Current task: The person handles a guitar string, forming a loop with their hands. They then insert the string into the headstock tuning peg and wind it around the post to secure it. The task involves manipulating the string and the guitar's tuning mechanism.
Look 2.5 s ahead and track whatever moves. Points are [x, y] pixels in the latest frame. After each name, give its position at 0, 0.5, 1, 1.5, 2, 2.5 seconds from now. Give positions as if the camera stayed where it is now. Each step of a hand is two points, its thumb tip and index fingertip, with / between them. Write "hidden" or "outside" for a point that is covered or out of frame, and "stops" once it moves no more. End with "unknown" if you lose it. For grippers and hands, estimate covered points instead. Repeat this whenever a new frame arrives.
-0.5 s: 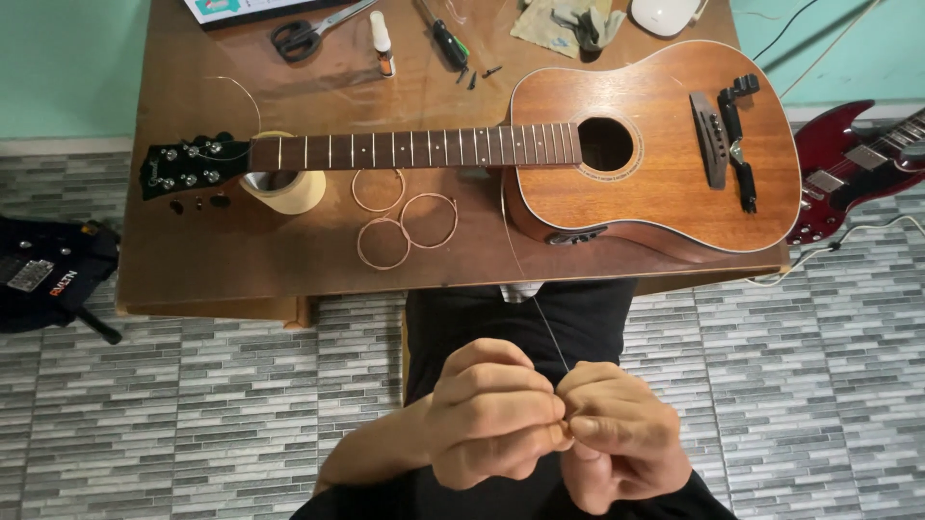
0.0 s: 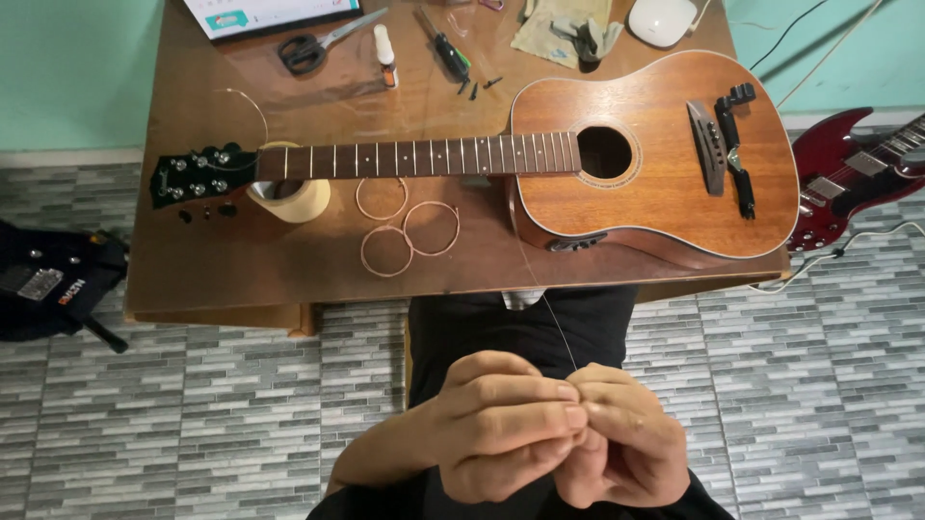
thin uncoiled guitar string: [548, 302] [590, 289] [556, 302] [582, 289] [591, 292] [598, 290]
left hand: [567, 431]/[565, 442] [547, 389]/[522, 404] [551, 399]/[548, 402] [552, 360]/[533, 359] [552, 352]/[556, 342] [548, 358]/[549, 346]
right hand: [579, 426]/[574, 414] [569, 386]/[555, 379] [568, 395]/[571, 382] [565, 371]/[573, 356] [555, 370]/[561, 359] [557, 366]/[562, 354]

